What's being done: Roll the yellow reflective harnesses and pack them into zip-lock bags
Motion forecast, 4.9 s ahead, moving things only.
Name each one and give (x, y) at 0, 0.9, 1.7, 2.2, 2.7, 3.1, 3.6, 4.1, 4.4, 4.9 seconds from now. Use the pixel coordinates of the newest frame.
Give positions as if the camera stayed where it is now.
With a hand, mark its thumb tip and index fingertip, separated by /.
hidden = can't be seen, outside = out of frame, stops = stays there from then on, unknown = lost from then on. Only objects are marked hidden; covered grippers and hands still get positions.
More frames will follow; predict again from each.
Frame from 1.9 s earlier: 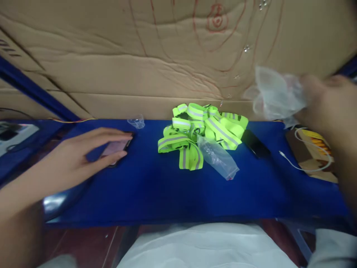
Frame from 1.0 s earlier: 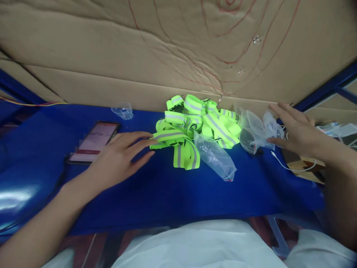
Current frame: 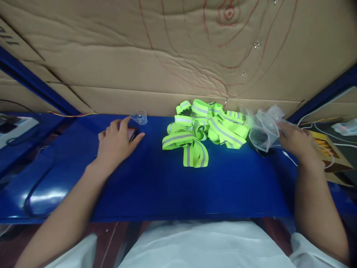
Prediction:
yellow reflective harness with black buckle: (187, 145) (188, 156) (202, 176) (202, 163) (200, 157) (201, 153) (203, 157) (224, 144) (232, 154) (232, 153)
left hand: (145, 133)/(133, 117) (182, 157)/(184, 143) (185, 181)/(194, 167) (191, 188)/(200, 176) (192, 173)/(195, 172) (195, 165)/(194, 164) (196, 171)/(202, 167) unknown
right hand: (279, 128)/(278, 121) (203, 181)/(192, 180) (224, 168)/(208, 171) (205, 183)/(198, 172) (203, 170)/(200, 159) (205, 162)/(201, 150) (221, 164)/(218, 159) (250, 144)/(240, 144) (246, 152)/(235, 151) (248, 165)/(231, 151)

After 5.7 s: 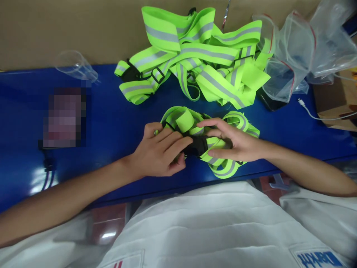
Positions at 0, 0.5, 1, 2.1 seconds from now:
left hand: (185, 151)/(192, 141) (190, 153)/(193, 141) (192, 159)/(192, 147) (193, 172)/(195, 145)
right hand: (209, 155)/(197, 128) (208, 156)/(198, 139) (208, 153)/(205, 143) (210, 158)/(207, 150)

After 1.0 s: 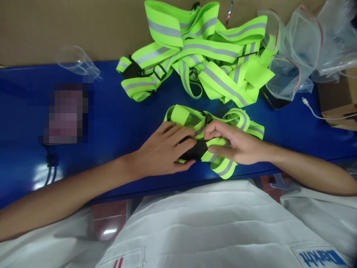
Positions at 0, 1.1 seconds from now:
left hand: (193, 157)/(193, 145) (194, 170)/(196, 142)
right hand: (209, 151)/(206, 141) (212, 155)/(208, 148)

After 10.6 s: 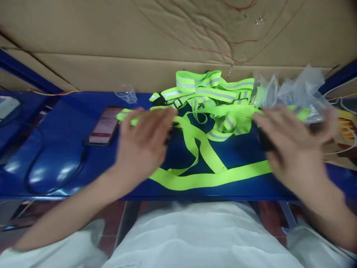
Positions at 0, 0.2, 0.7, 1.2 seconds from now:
left hand: (169, 137)/(183, 119) (190, 149)/(202, 135) (193, 152)/(206, 133) (192, 150)/(213, 135)
right hand: (257, 142)/(240, 123) (227, 147)/(215, 132) (222, 147)/(213, 131) (213, 149)/(206, 135)

